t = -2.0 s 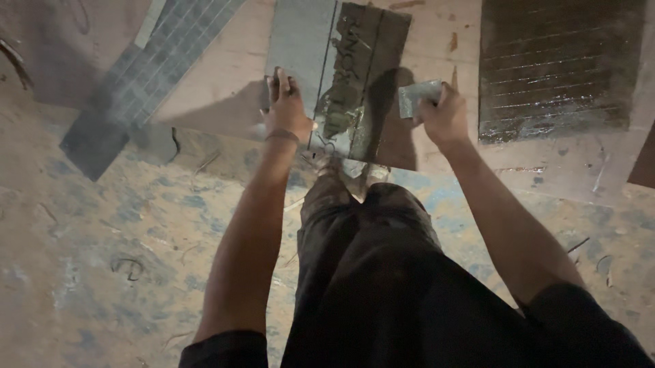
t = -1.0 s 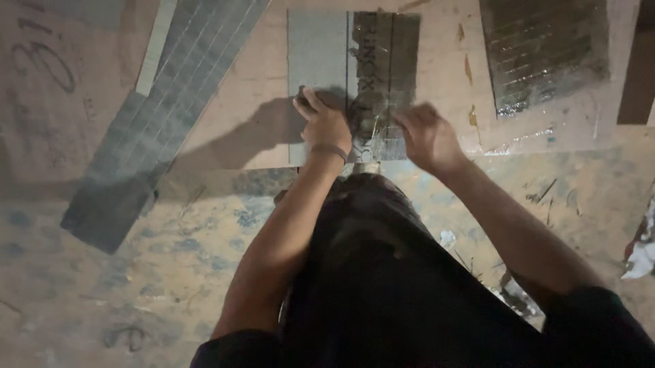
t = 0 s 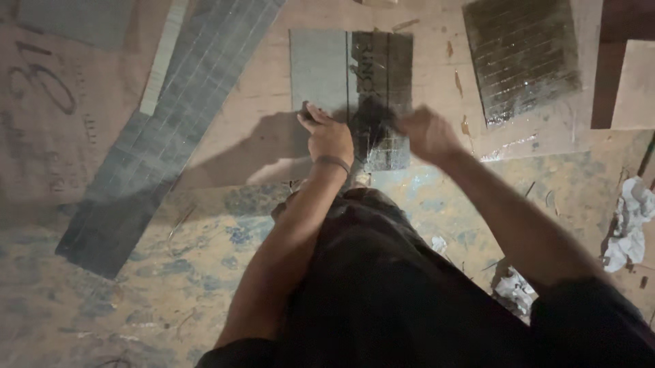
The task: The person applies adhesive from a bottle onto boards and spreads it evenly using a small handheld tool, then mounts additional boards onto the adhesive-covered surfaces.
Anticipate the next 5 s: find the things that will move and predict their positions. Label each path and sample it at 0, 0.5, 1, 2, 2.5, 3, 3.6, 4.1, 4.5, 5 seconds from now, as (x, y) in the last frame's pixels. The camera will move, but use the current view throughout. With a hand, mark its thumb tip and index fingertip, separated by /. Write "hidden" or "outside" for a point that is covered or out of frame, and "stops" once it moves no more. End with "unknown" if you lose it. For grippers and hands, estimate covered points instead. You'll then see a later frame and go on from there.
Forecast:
small flat glue spreader: (395, 124) (401, 156) (376, 126) (367, 72) (376, 130) (373, 162) (507, 177) (632, 191) (621, 228) (639, 205)
grey square laminate sheet printed TRINOX: (351, 100) (353, 102) (355, 104) (352, 104) (354, 100) (354, 105) (377, 101) stops
left hand: (335, 132)/(314, 107) (331, 138)/(319, 113) (330, 130)/(319, 113) (327, 129)/(317, 111) (327, 128)/(318, 112) (327, 126)/(318, 110) (321, 102)/(313, 103) (521, 37)/(506, 4) outside outside
right hand: (414, 128)/(394, 126) (425, 161)/(407, 160) (390, 142)/(384, 134) (379, 81)/(366, 78) (384, 162)/(376, 158) (387, 168)/(371, 163) (503, 185)/(501, 173) (631, 198)/(635, 191) (609, 233)/(609, 223) (637, 209)/(636, 206)

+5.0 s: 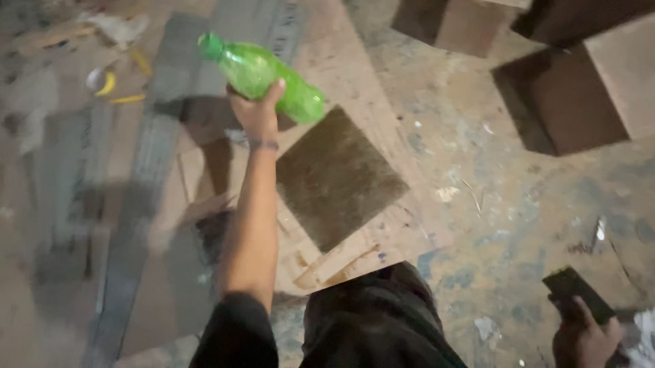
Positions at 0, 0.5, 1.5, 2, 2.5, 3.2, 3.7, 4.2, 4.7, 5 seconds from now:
small flat glue spreader: (576, 294) (428, 198) (322, 266) (311, 264) (169, 280) (199, 270) (332, 236) (293, 240) (252, 245) (223, 249)
green plastic bottle: (262, 78) (91, 334) (104, 341) (120, 356) (126, 343) (143, 306) (329, 167) (274, 97) (301, 86) (301, 79)
left hand: (279, 82)/(235, 70) (109, 334)/(71, 313) (116, 332)/(110, 316) (133, 345)/(129, 333) (127, 354)/(107, 336) (132, 331)/(108, 303) (306, 191)/(301, 128) (268, 106)/(238, 69) (295, 97)/(262, 50) (314, 85)/(255, 71)
right hand: (572, 302)/(576, 296) (430, 205)/(429, 200) (324, 272)/(322, 260) (310, 272)/(309, 260) (191, 273)/(166, 280) (215, 276)/(195, 273) (326, 241)/(334, 237) (216, 258)/(218, 252) (222, 247)/(221, 235) (224, 250)/(224, 243)

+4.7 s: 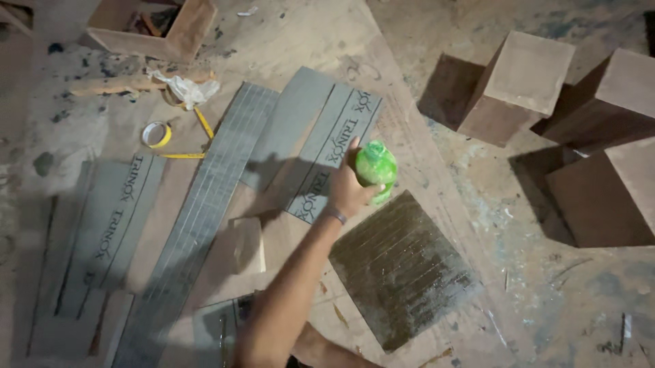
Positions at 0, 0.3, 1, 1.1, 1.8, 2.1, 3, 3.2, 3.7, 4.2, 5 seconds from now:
small flat glue spreader: (301, 335) (269, 338) (263, 306) (251, 299) (243, 355) outside (248, 317) (229, 333) (227, 328) (229, 362) (198, 337)
grey square laminate sheet printed TRINOX: (235, 332) (235, 332) (235, 332) (235, 332) (265, 354) (266, 353) (277, 358) (276, 357) (270, 359) (265, 359) (281, 350)
left hand: (381, 187)/(354, 139) (403, 178)/(347, 159) (286, 352)/(275, 342) outside outside outside outside outside outside outside outside
right hand: (272, 338)/(266, 320) (273, 341)/(268, 329) (268, 306)/(268, 289) (256, 298)/(257, 288) (255, 357)/(251, 345) outside (239, 335)/(245, 330) (235, 334)/(241, 326) (220, 334)/(229, 327) outside (202, 334)/(211, 322)

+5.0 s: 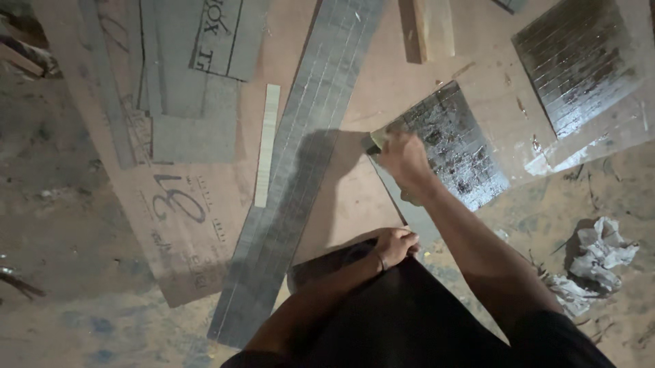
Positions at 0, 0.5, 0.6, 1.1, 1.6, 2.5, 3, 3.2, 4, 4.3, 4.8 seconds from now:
small flat glue spreader: (383, 139) (394, 128) (388, 147) (384, 154) (417, 193) (399, 170) (426, 238) (421, 176) (454, 200) (456, 187) (437, 171)
grey square laminate sheet printed TRINOX: (436, 160) (438, 157) (436, 161) (435, 162) (436, 163) (436, 176) (433, 170) stops
left hand: (414, 236)/(416, 244) (417, 234)/(417, 245) (416, 234)/(417, 243) (413, 232)/(414, 239) (411, 234)/(409, 239) (416, 249)/(415, 247) (413, 243)/(416, 246) (411, 243)/(413, 244) (422, 240)/(423, 242) (417, 244)/(415, 244) (416, 243)/(419, 244)
right hand: (395, 133)/(399, 122) (398, 142)/(391, 134) (402, 168)/(391, 153) (404, 156)/(393, 147) (432, 192)/(411, 188) (414, 182)/(395, 175) (445, 233)/(429, 230) (437, 184)/(418, 178) (465, 214)/(450, 205) (469, 194)/(464, 188) (447, 175)/(437, 165)

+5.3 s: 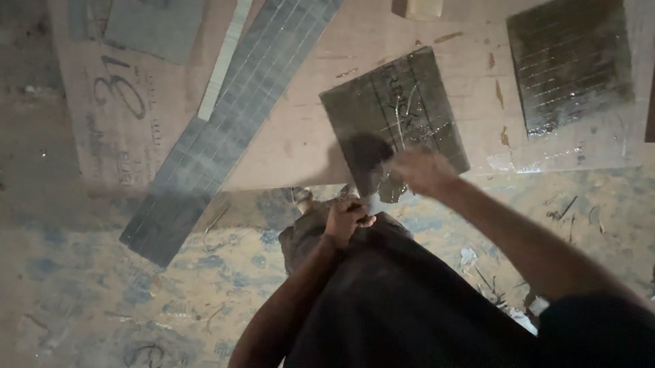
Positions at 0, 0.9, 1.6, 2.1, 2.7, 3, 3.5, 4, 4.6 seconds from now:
small flat glue spreader: (392, 167) (425, 73) (403, 206) (429, 84) (436, 188) (415, 224) (470, 152) (433, 218) (466, 166)
left hand: (364, 207)/(366, 210) (366, 206)/(370, 207) (377, 209)/(378, 211) (370, 200)/(375, 200) (381, 205)/(383, 205) (389, 206)/(391, 206) (377, 189)/(380, 196) (380, 191)/(381, 197) (375, 187)/(377, 195)
right hand: (411, 172)/(389, 165) (434, 82)/(425, 70) (408, 225)/(406, 203) (441, 94)/(430, 86) (450, 202)/(428, 185) (415, 247)/(413, 224) (476, 166)/(468, 156) (434, 222)/(423, 211) (477, 173)/(470, 172)

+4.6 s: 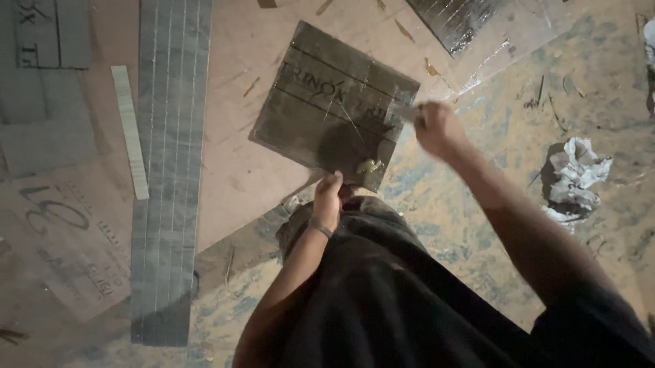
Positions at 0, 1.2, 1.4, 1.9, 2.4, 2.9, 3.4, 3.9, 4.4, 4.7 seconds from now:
small flat glue spreader: (407, 112) (385, 205) (416, 144) (391, 178) (415, 203) (406, 144) (459, 137) (437, 181) (403, 141) (406, 179)
grey square laminate sheet printed TRINOX: (337, 106) (349, 110) (348, 112) (349, 110) (346, 108) (346, 106) (351, 100) (349, 104) (342, 109) (343, 112)
left hand: (338, 172)/(343, 179) (346, 162)/(355, 169) (348, 166)/(361, 171) (349, 159)/(368, 162) (344, 161)/(352, 168) (358, 157)/(368, 153) (352, 148)/(361, 144) (345, 149)/(353, 146) (349, 163)/(354, 162) (351, 164)/(356, 163)
right hand: (420, 114)/(414, 115) (391, 216)/(381, 203) (424, 150)/(426, 152) (410, 174)/(393, 173) (433, 205)/(411, 196) (413, 149)/(394, 149) (464, 152)/(445, 143) (459, 177)/(432, 176) (408, 147)/(408, 144) (417, 180)/(417, 185)

